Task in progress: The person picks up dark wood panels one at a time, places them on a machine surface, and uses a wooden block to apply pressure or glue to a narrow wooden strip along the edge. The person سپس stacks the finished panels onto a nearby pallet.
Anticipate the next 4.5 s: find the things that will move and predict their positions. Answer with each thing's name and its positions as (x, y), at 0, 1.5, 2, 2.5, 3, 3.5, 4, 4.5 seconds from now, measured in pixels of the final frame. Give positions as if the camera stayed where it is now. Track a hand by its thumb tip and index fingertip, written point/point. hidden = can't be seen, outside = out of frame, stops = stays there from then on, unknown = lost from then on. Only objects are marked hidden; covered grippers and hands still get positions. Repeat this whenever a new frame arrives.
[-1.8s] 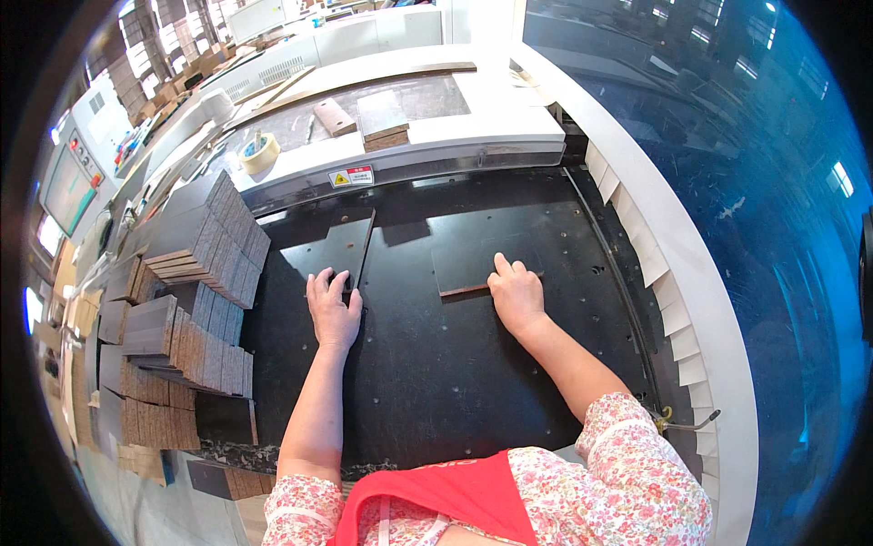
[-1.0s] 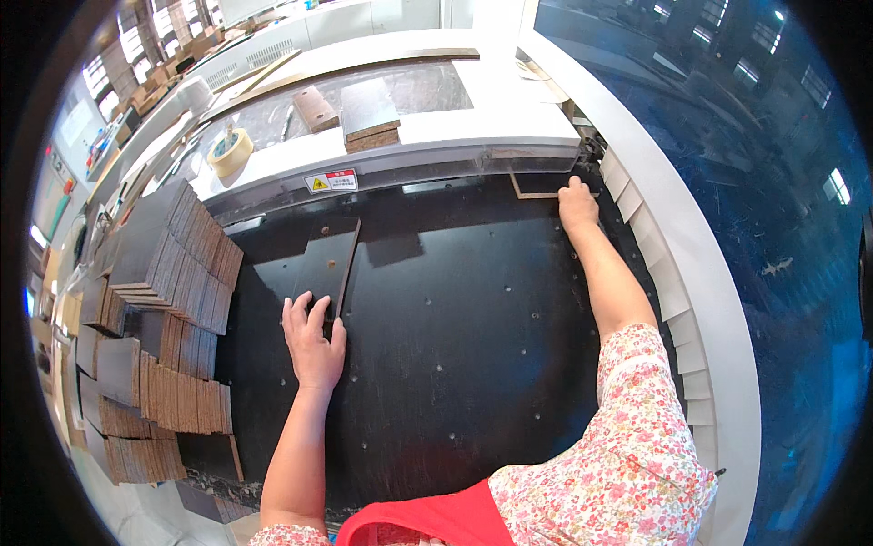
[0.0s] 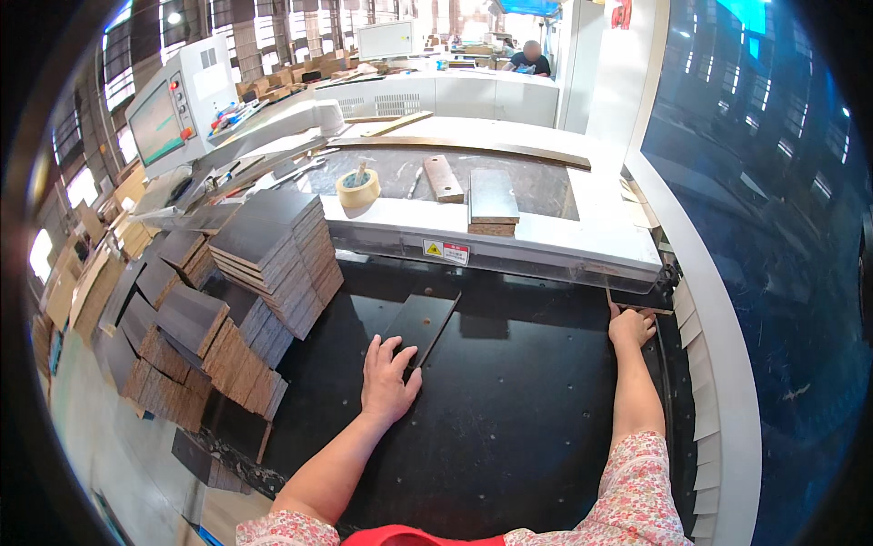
dark wood panel with two holes: (421, 325) (615, 347) (626, 338) (623, 345) (652, 328) (663, 325) (653, 311) (653, 313)
left hand: (417, 374)/(413, 351) (492, 421)/(489, 398) (465, 421)/(462, 407) unknown
right hand: (614, 304)/(635, 312) (623, 353)/(627, 346) (616, 364)/(627, 357) (614, 368)/(650, 334) (646, 346)/(661, 340) (661, 329)/(676, 331) (646, 332)/(657, 331) (644, 335)/(652, 333)

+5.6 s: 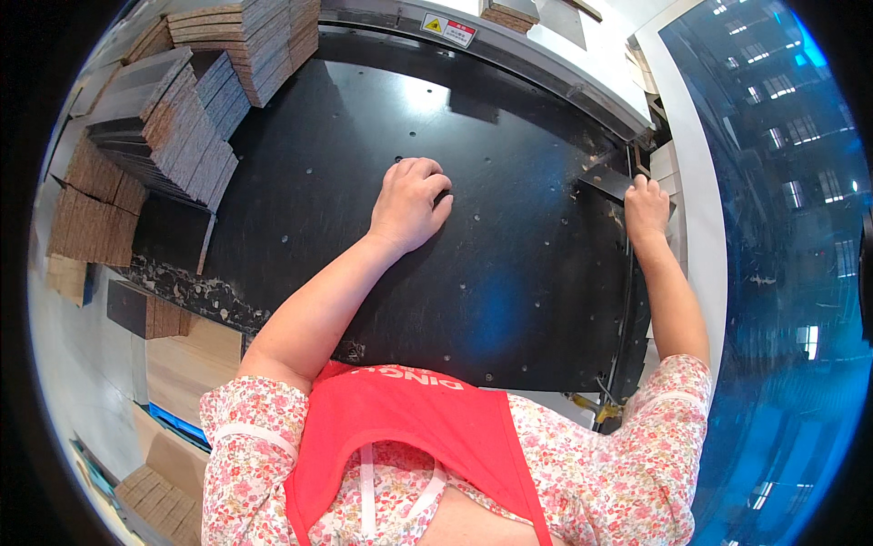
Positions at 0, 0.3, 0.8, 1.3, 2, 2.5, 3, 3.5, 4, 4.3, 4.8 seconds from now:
dark wood panel with two holes: (614, 187) (617, 184) (618, 188) (609, 188) (576, 192) (594, 180) (635, 193) (563, 143) (622, 182) (641, 193) (581, 216)
right hand: (633, 192)/(635, 194) (640, 201)/(642, 201) (638, 209)/(639, 211) (613, 205)/(625, 209) (579, 203)/(586, 216) (599, 185)/(597, 196) (637, 192)/(654, 197) (577, 143)/(590, 134) (632, 185)/(646, 181) (639, 189)/(655, 181) (594, 220)/(608, 203)

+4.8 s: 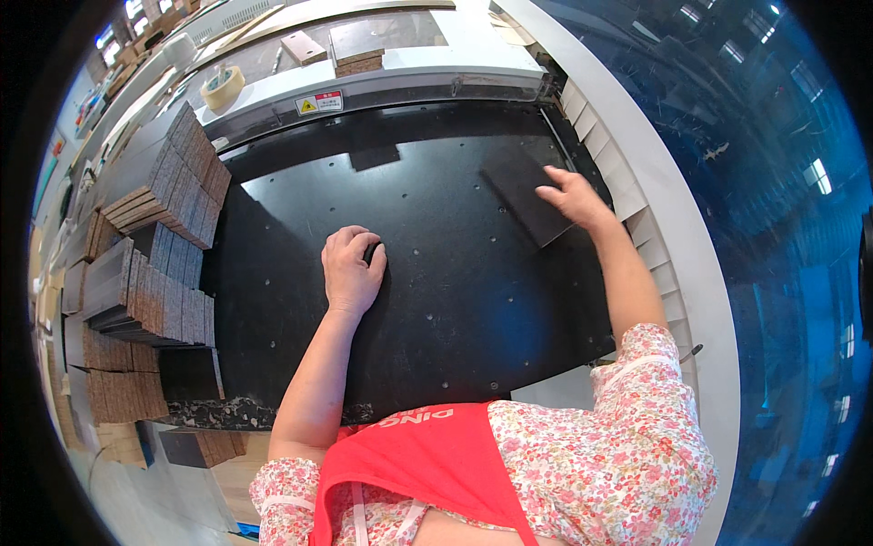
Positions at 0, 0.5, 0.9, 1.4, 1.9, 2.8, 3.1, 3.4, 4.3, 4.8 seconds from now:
dark wood panel with two holes: (527, 195) (579, 157) (579, 159) (573, 146) (530, 154) (444, 231) (339, 270) (315, 288) (240, 356) (240, 356)
left hand: (380, 248)/(376, 241) (381, 247)/(377, 239) (381, 246)/(378, 239) (381, 246)/(378, 239) (382, 246)/(378, 241) (394, 272)/(384, 252) (394, 308)/(374, 280) (371, 318)/(339, 301) (224, 385)/(210, 382) (229, 396)/(211, 395)
right hand: (539, 192)/(546, 168) (585, 166)/(594, 148) (580, 168)/(588, 145) (563, 160)/(568, 154) (533, 164)/(536, 160) (456, 266)/(475, 221) (419, 318)/(417, 283) (421, 326)/(409, 297) (434, 315)/(416, 292) (431, 315)/(418, 293)

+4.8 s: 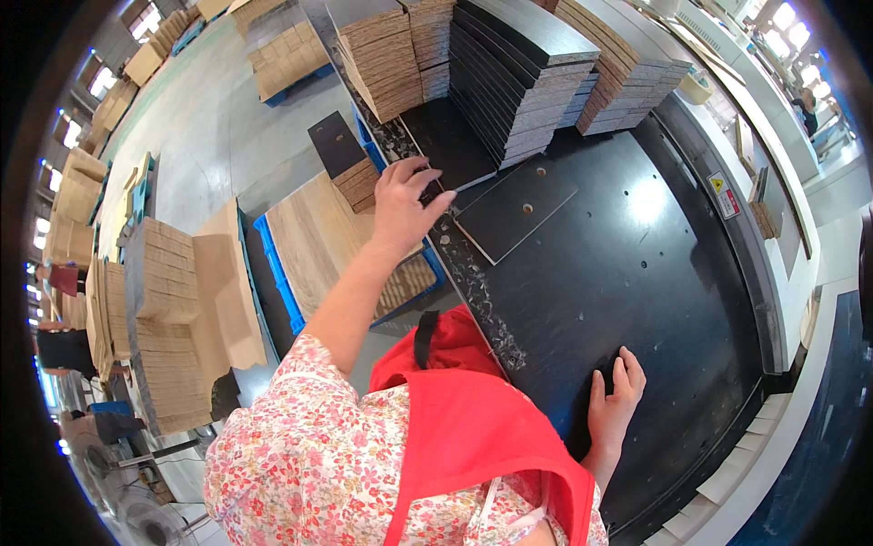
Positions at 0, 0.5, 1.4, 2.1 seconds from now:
plain dark wood panel: (447, 145) (427, 151) (427, 191) (629, 315)
left hand: (444, 195)/(434, 173) (411, 201)/(394, 168) (364, 215)/(374, 218) (591, 326)/(585, 326)
right hand: (600, 376)/(617, 358) (600, 375)/(615, 361) (600, 375)/(615, 360) (621, 384)/(629, 372)

